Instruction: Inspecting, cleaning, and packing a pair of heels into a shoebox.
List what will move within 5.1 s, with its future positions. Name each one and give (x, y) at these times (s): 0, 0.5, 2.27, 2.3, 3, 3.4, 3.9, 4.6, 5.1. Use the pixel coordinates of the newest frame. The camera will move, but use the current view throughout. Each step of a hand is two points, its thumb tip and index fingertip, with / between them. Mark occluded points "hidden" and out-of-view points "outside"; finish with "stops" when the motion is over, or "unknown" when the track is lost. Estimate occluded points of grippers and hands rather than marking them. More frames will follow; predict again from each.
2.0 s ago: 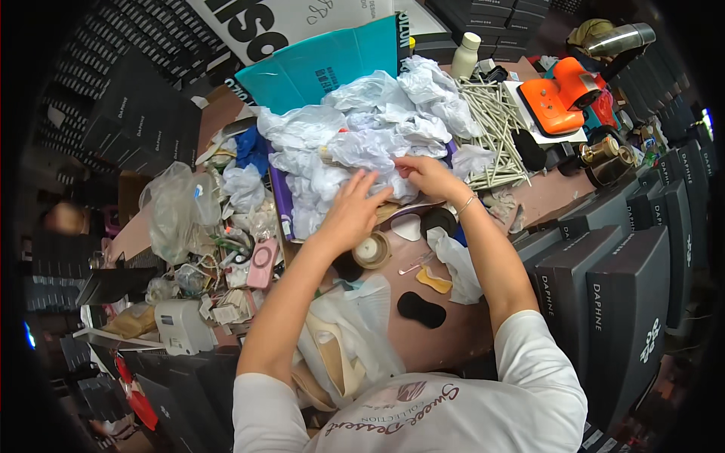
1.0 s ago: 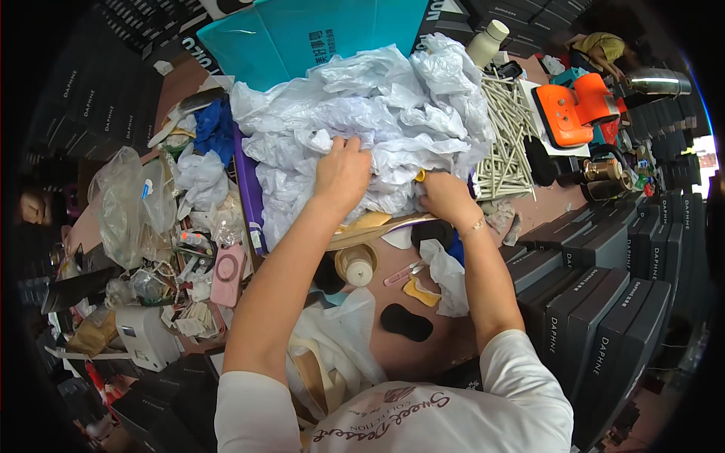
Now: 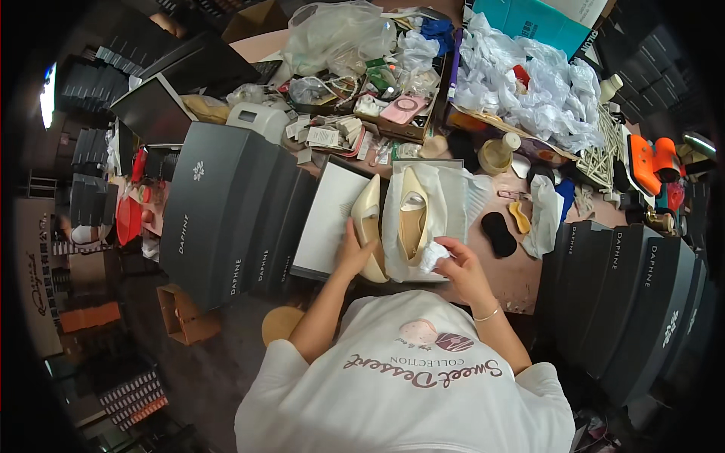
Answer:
cream high-heeled shoe: (367, 226) (382, 240) (369, 243) (376, 242) (402, 249) (413, 249) (412, 247) (405, 257) (400, 258)
cream high-heeled shoe: (412, 215) (412, 215) (457, 233) (461, 241) (426, 201) stops
yellow cleaning sponge: (519, 215) (519, 215) (519, 215) (519, 215) (513, 209) (522, 201) (513, 135) (509, 137) (541, 200)
clear plastic bottle with white cap: (500, 152) (500, 152) (500, 152) (500, 152) (500, 152) (500, 152) (499, 151) (495, 153) (535, 162)
crumpled white paper wad: (433, 256) (381, 227) hidden hidden hidden hidden hidden hidden hidden
left hand: (372, 241)/(350, 219) (378, 255)/(382, 225) (359, 183)/(400, 198) (367, 182)/(407, 199) (393, 206)/(421, 227) (410, 210)/(432, 233) (408, 207)/(432, 227) (417, 211)/(439, 232) (411, 207)/(435, 225)
right hand: (439, 261)/(436, 242) (383, 233)/(398, 228) (449, 251)/(438, 245) (446, 255)/(435, 251) (508, 216)/(516, 204) (528, 196)/(522, 188) (508, 150)/(511, 133) (503, 151)/(507, 132) (554, 191)/(551, 189)

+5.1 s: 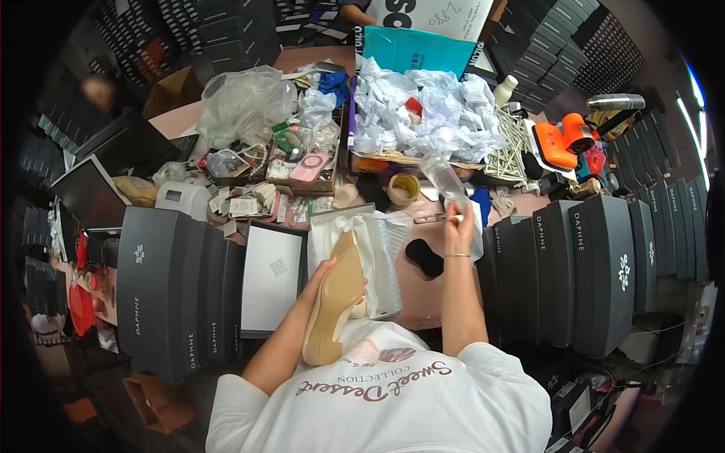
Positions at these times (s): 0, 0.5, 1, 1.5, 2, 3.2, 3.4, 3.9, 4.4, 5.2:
cream high-heeled shoe: (334, 304) (330, 301) (325, 304) (338, 319) (330, 324) (325, 313) (327, 313) (324, 315) (329, 314) (312, 305)
yellow cleaning sponge: (458, 213) (460, 202) (425, 178) (349, 272) (327, 284) (332, 263) (339, 245) (336, 261) (349, 258) (318, 336)
clear plastic bottle with white cap: (443, 181) (428, 180) (409, 184) stops
left hand: (333, 256)/(359, 266) (320, 255)/(352, 262) (305, 258)/(338, 256) (331, 271)/(354, 258) (322, 270)/(351, 264) (309, 269)/(343, 266) (307, 268)/(342, 267) (308, 267)/(341, 267) (316, 266)/(349, 273) (291, 264)/(323, 262)
right hand: (468, 201)/(465, 200) (459, 193)/(464, 188) (422, 182)/(422, 174) (352, 285)/(356, 283) (336, 310)/(340, 306) (331, 298)/(336, 294) (329, 307)/(332, 302) (340, 304)/(341, 300) (343, 310)/(350, 305) (333, 338)/(332, 331)

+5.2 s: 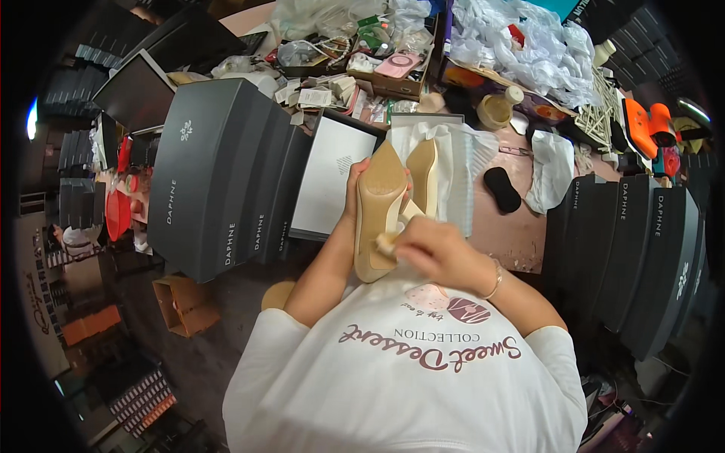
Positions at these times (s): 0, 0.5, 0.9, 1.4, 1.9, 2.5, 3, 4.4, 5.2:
cream high-heeled shoe: (378, 210) (377, 211) (378, 211) (384, 211) (380, 210) (342, 177) (370, 171) stops
cream high-heeled shoe: (423, 179) (423, 179) (423, 179) (423, 179) (423, 179) (416, 188) (420, 167) (396, 232) (396, 233)
yellow cleaning sponge: (386, 242) (387, 239) (387, 242) (377, 250) (402, 226) (431, 206) (444, 213) (418, 156) (425, 163)
left hand: (364, 160)/(400, 164) (366, 165)/(398, 166) (366, 165)/(399, 168) (376, 165)/(407, 172) (370, 163)/(404, 167) (357, 145)/(343, 115) (365, 125)/(404, 134) (393, 164)/(428, 174) (401, 168)/(436, 179)
right hand: (402, 249)/(402, 240) (397, 254)/(400, 249) (394, 264)/(397, 257) (391, 267)/(392, 261) (412, 243)/(415, 239) (429, 197)/(436, 188) (438, 186)/(425, 195) (404, 230)/(409, 222) (423, 206)/(428, 206)

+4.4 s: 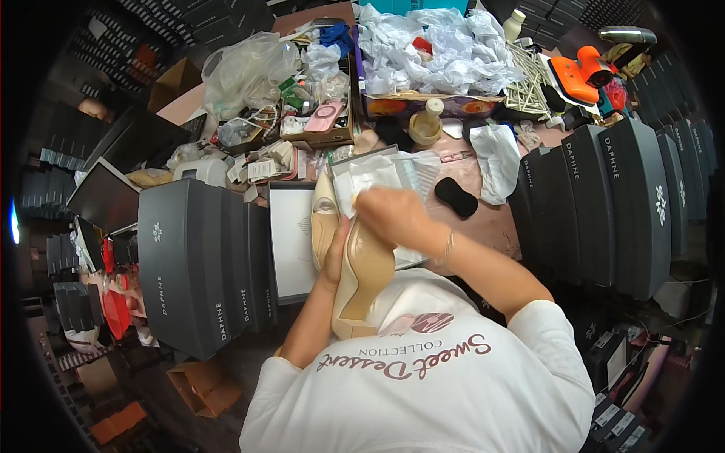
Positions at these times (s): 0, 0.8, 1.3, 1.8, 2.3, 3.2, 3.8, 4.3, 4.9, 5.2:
cream high-heeled shoe: (324, 221) (324, 221) (324, 221) (324, 221) (324, 221) (324, 221) (324, 221) (344, 213) (435, 207) (436, 209)
cream high-heeled shoe: (362, 272) (361, 274) (345, 253) (353, 261) (359, 264) (394, 260) (418, 201) (377, 223) (377, 214) (391, 211)
yellow cleaning sponge: (357, 200) (364, 204) (376, 171) (346, 226) (362, 234) (422, 175) (450, 138) stops
left hand: (339, 214)/(376, 211) (347, 215)/(383, 214) (316, 205)/(351, 193) (320, 211)/(351, 198) (332, 209)/(366, 198) (375, 208)/(413, 199) (307, 230)/(294, 223) (327, 244)/(329, 219) (382, 239)/(379, 228) (382, 262)/(362, 233)
right hand: (363, 269)/(365, 262) (375, 243)/(379, 241) (377, 179)/(380, 181) (363, 251)/(359, 248) (368, 245)/(372, 238) (431, 190)/(433, 184) (424, 226)/(422, 220) (389, 225)/(385, 206) (455, 220)/(449, 207) (446, 233)/(445, 211)

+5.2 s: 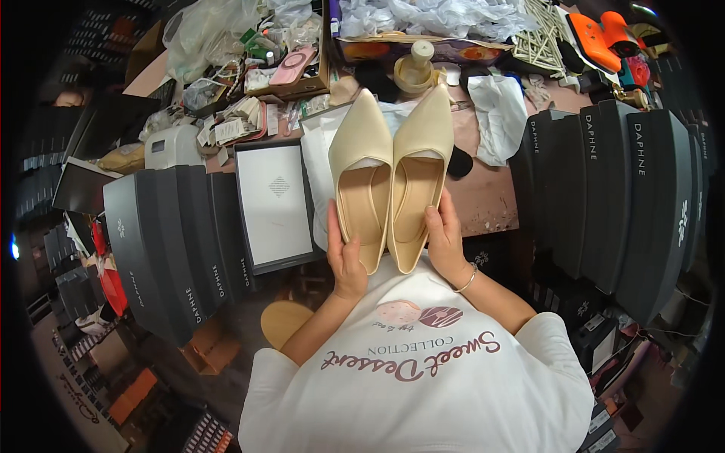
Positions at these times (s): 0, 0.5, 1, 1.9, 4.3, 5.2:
cream high-heeled shoe: (419, 176) (407, 182) (355, 181) (310, 256) (336, 229) (323, 205)
cream high-heeled shoe: (362, 179) (343, 188) (277, 196) (294, 160) stops
thin white tissue sheet: hidden hidden hidden (332, 130) (388, 121) (400, 199)
left hand: (353, 237)/(333, 202) (340, 251)/(321, 214) (282, 243)/(273, 215) (336, 205)/(359, 196) (331, 218)/(351, 211) (312, 195)/(337, 184)
right hand: (428, 207)/(430, 178) (415, 218)/(420, 183) (379, 213)/(377, 182) (335, 213)/(311, 196) (382, 94)/(381, 90) (391, 166)/(393, 169)

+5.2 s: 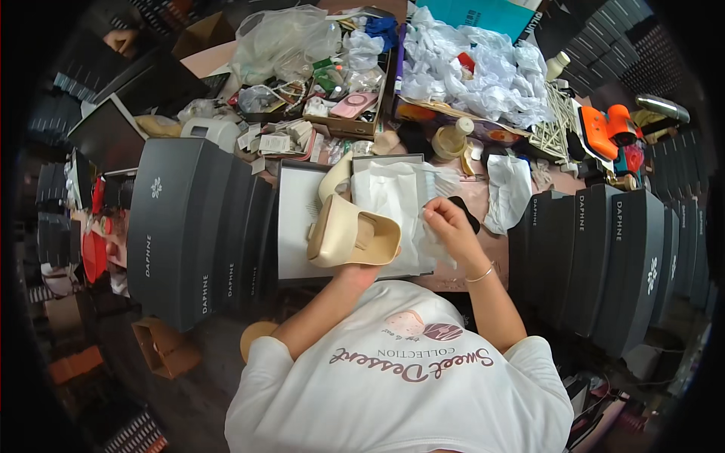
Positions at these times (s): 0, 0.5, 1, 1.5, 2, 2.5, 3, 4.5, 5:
cream high-heeled shoe: (351, 236) (332, 242) (322, 247) (342, 239) (350, 244) (357, 256) (373, 259) (421, 259) (422, 260)
clear plastic bottle with white cap: (454, 136) (454, 136) (454, 136) (452, 134) (453, 136) (482, 133) (476, 146) (456, 138) (456, 138)
thin white tissue sheet: (433, 240) (400, 220) (414, 173) (473, 137) (464, 127) (491, 155) (496, 164) hidden hidden
left hand: (347, 224)/(372, 220) (341, 225)/(365, 220) (330, 222)/(356, 215) (355, 213)/(379, 211) (363, 220)/(382, 220) (355, 235)/(380, 235) (368, 239)/(391, 242) (402, 257)/(409, 255) (403, 260)/(409, 260)
right hand: (425, 214)/(425, 216) (383, 203)/(382, 204) (409, 153)/(406, 153) (471, 128)/(472, 123) (456, 138)/(464, 125) (509, 136)/(521, 135) (509, 157)/(518, 159) (421, 282)/(419, 275) (422, 284)/(421, 281)

